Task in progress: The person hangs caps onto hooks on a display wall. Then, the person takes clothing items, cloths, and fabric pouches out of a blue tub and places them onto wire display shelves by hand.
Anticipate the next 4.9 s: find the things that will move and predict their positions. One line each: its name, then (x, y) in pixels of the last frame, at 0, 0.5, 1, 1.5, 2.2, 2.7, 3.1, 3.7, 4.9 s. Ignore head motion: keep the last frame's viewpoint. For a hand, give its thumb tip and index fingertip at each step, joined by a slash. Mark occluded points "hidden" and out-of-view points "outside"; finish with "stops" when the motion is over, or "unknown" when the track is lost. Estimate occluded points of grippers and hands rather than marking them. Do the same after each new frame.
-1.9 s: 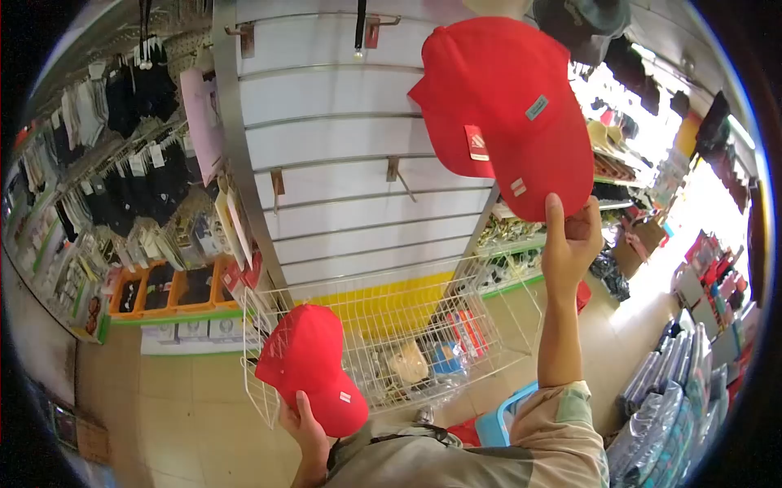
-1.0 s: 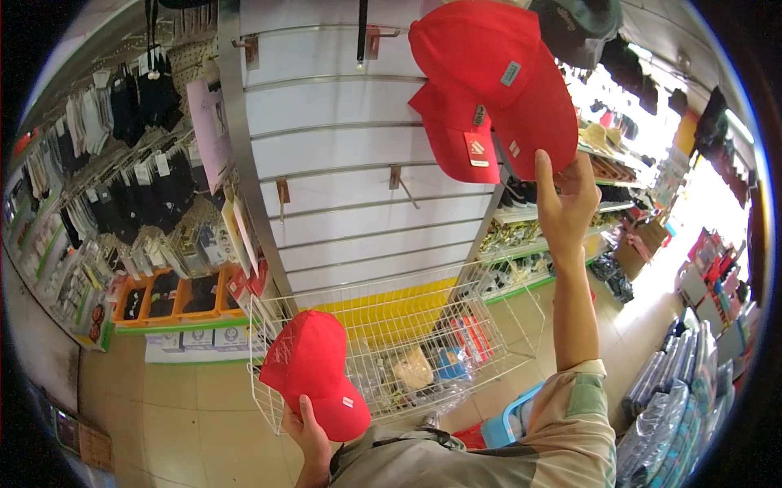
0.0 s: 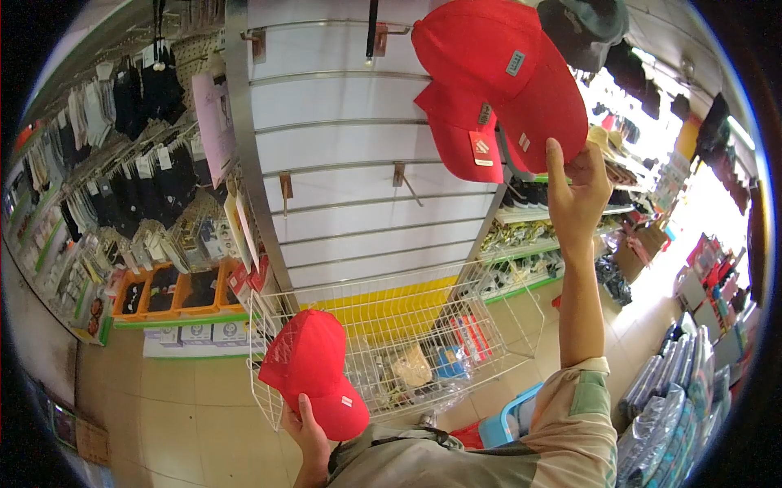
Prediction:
red cap with grey patch: (501, 73) (500, 79) (489, 80) (438, 91) (377, 123) stops
red cap with lettering: (313, 372) (313, 374) (316, 376) (317, 377) (315, 382) (315, 371) (323, 346) (326, 328) (158, 113)
left hand: (300, 395)/(300, 384) (302, 398)/(298, 386) (302, 399)/(303, 388) (305, 400)/(302, 386) (303, 402)/(304, 391) (297, 394)/(297, 380) (300, 377)/(301, 361) (319, 391)/(314, 365) (172, 202)/(161, 192)
right hand: (552, 145)/(560, 141) (553, 151)/(560, 147) (538, 146)/(547, 142) (465, 132)/(473, 136) (407, 183)/(395, 189) (398, 297)/(391, 306) (386, 369)/(374, 359) (389, 368)/(378, 370) (406, 385)/(398, 387)

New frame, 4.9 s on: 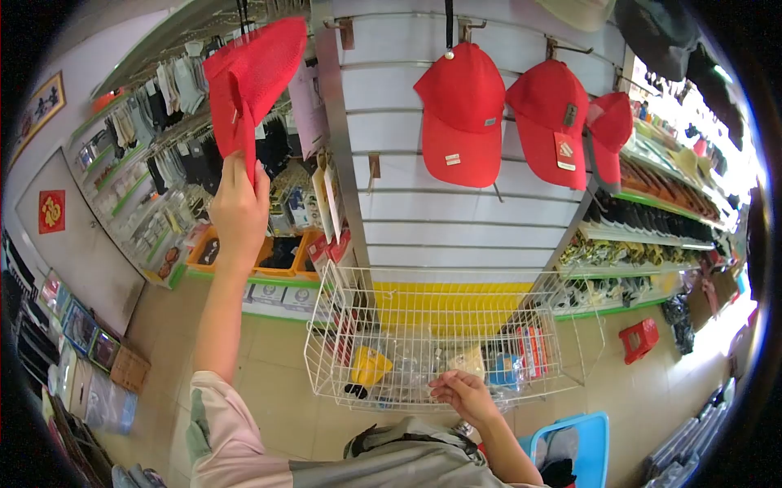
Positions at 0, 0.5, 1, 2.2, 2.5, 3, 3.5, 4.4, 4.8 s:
red cap with lettering: (248, 88) (247, 89) (275, 97) (316, 89) (325, 108) (357, 110) (358, 109) (364, 112) (395, 172)
left hand: (258, 164)/(248, 155) (255, 166)/(245, 156) (281, 162)/(271, 154) (321, 130)/(315, 127) (295, 130)/(308, 130) (323, 158)/(332, 160) (332, 85)/(321, 61) (357, 68)/(348, 50) (410, 310)/(417, 298)
right hand: (449, 377)/(441, 378) (448, 375)/(439, 377) (452, 373)/(442, 376) (453, 373)/(443, 373) (453, 374)/(442, 376) (457, 375)/(448, 377) (451, 372)/(442, 374) (461, 369)/(451, 371) (481, 406)/(475, 407)

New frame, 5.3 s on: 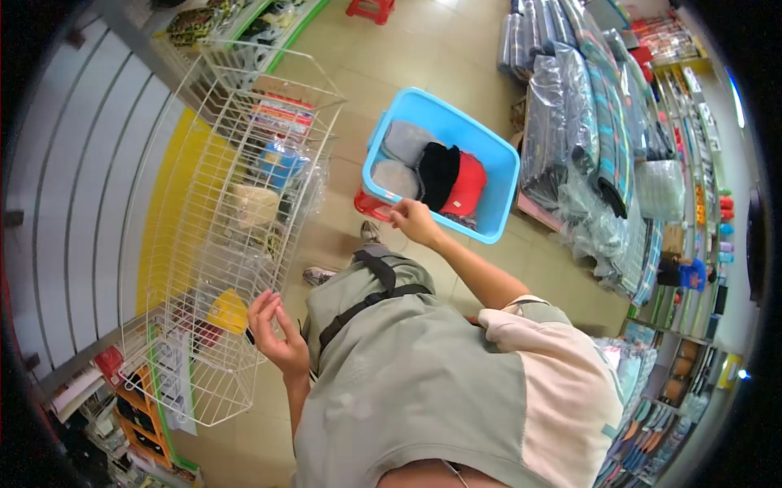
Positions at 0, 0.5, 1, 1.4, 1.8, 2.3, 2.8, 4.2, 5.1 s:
plain black cap: hidden hidden hidden hidden hidden hidden hidden (339, 100) (235, 233)
red cap with small badge: (466, 184) (466, 184) (466, 183) (479, 180) (474, 181) (462, 169) (477, 163) (389, 129) (291, 245)
black velvet cap with rhinestones: (437, 174) (437, 174) (436, 172) (460, 184) (452, 181) (443, 175) (458, 168) (343, 193) (234, 335)
left hand: (278, 309)/(278, 300) (372, 218)/(374, 211) (436, 204)/(438, 198) (437, 204)/(439, 199) (439, 205)/(441, 200) (439, 211)/(442, 204) (442, 209)/(446, 201) (345, 204)/(319, 193) (217, 325)/(212, 304)
right hand: (393, 213)/(394, 214) (470, 206)/(474, 207) (439, 192)/(445, 189) (472, 203)/(475, 202) (466, 193)/(466, 196) (457, 186)/(459, 187) (474, 185)/(475, 186) (460, 174)/(461, 127) (261, 269)/(238, 254)

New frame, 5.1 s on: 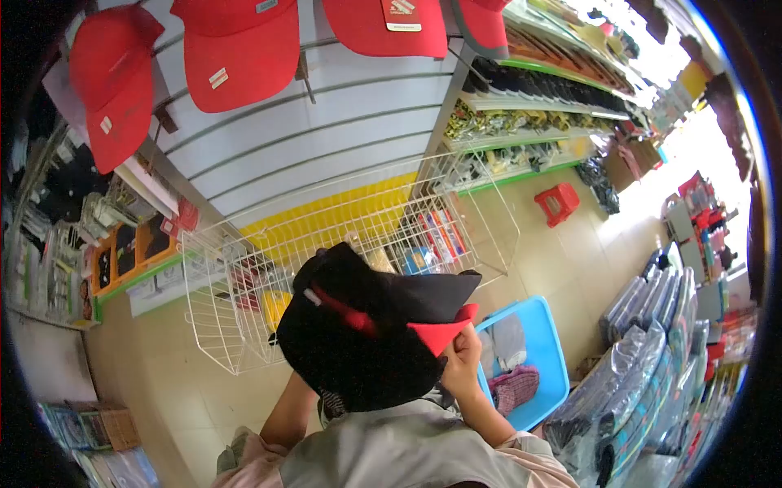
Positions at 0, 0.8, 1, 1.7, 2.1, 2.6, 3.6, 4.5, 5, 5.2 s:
plain black cap: (428, 296) (341, 232) (382, 225) (493, 175) (487, 165) (474, 152) (439, 116) stops
red cap with small badge: (440, 333) (398, 318) (347, 338) (379, 270) (404, 267) (413, 254) (408, 235) (238, 282) (330, 290) (316, 286)
black velvet cap with rhinestones: (352, 342) (310, 350) (269, 351) (321, 303) (347, 302) (357, 294) (360, 292) (313, 295) (415, 293) (427, 278)
left hand: (333, 321)/(332, 305) (293, 330)/(297, 318) (294, 331)/(297, 319) (331, 317)/(326, 308) (344, 315)/(338, 307) (352, 309)/(346, 302) (350, 317)/(343, 309) (257, 337)/(276, 316) (299, 350)/(300, 331) (288, 323)/(300, 313)
right hand: (442, 332)/(440, 313) (401, 289)/(399, 275) (451, 257)/(442, 242) (523, 206)/(516, 191) (519, 191)/(506, 180) (504, 175)/(494, 165) (476, 158)/(471, 154) (362, 317)/(354, 310) (385, 299)/(373, 297) (401, 284)/(387, 291)

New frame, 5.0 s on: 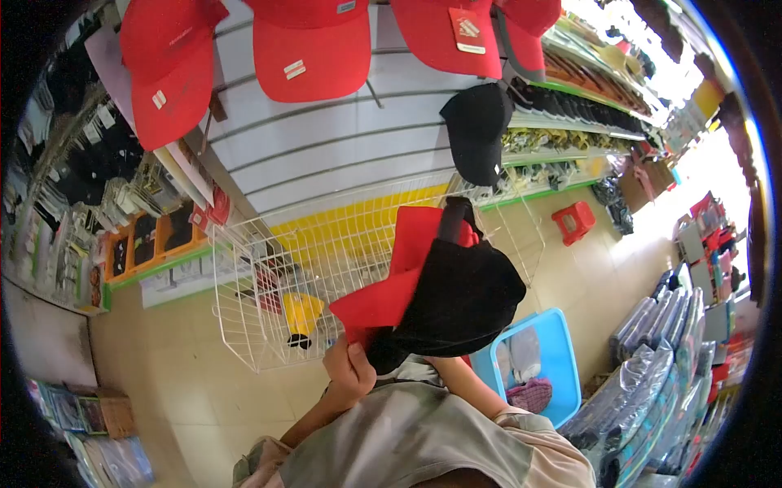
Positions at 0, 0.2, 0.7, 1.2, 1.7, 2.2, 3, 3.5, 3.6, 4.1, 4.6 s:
red cap with small badge: (385, 287) (373, 283) (367, 234) (370, 217) (370, 214) (370, 208) (368, 173) (366, 173) (360, 170) (358, 162) (352, 158)
black velvet cap with rhinestones: (455, 296) (466, 283) (516, 261) (517, 271) (513, 271) (508, 270) (511, 271) (511, 273) stops
left hand: (350, 345)/(351, 327) (345, 317)/(354, 308) (320, 264)/(336, 253) (327, 240)/(345, 231) (325, 238)/(345, 228) (329, 233)/(346, 225) (335, 201)/(351, 193) (336, 197)/(350, 190) (330, 195)/(344, 187) (332, 185)/(345, 179) (331, 184)/(343, 180)
right hand: (426, 302)/(414, 299) (441, 288)/(428, 294) (455, 266)/(459, 283) (463, 275)/(463, 291) (463, 277)/(462, 294) (465, 282)/(461, 293) (466, 283)/(463, 297) (467, 286)/(462, 298) stops

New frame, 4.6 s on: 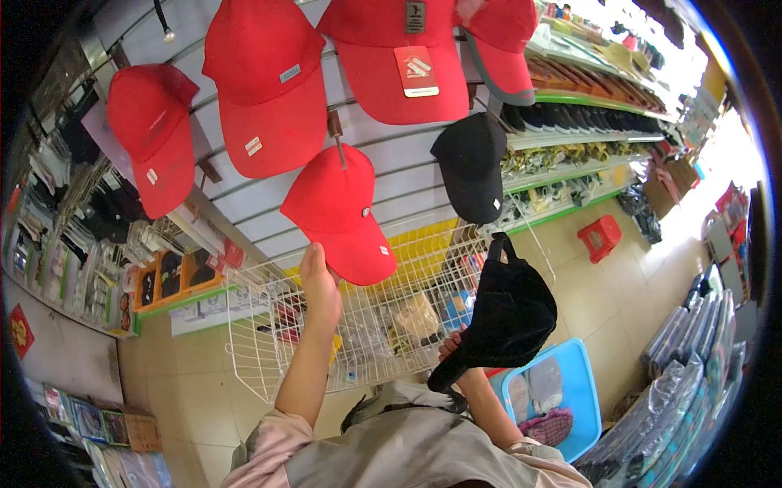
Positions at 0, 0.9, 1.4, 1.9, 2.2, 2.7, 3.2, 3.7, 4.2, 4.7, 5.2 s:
red cap with small badge: (337, 211) (350, 200) (350, 200) (350, 200) (350, 200) (350, 200) (350, 200) (350, 200) (350, 200) (355, 197) (349, 197)
black velvet cap with rhinestones: (508, 312) (380, 336) (323, 366) (222, 252) (240, 271) (235, 271) (241, 279) (238, 263) (252, 232) (239, 233) (239, 233)
left hand: (313, 242)/(325, 237) (316, 345)/(331, 337) (235, 333)/(233, 324) (178, 249)/(185, 243) (179, 231)/(185, 219) (186, 225)/(194, 215) (182, 220)/(190, 212) (186, 214)/(193, 207) (199, 188)/(195, 180) (238, 310)/(233, 297) (301, 371)/(303, 361)
right hand: (466, 329)/(458, 342) (423, 330)/(414, 332) (376, 333)/(366, 342) (369, 355)/(365, 359) (365, 359)/(361, 363) (364, 357)/(360, 362) (365, 353)/(360, 358) (369, 348)/(363, 354) (369, 309)/(363, 310) (374, 250)/(371, 253) (377, 264)/(372, 266)

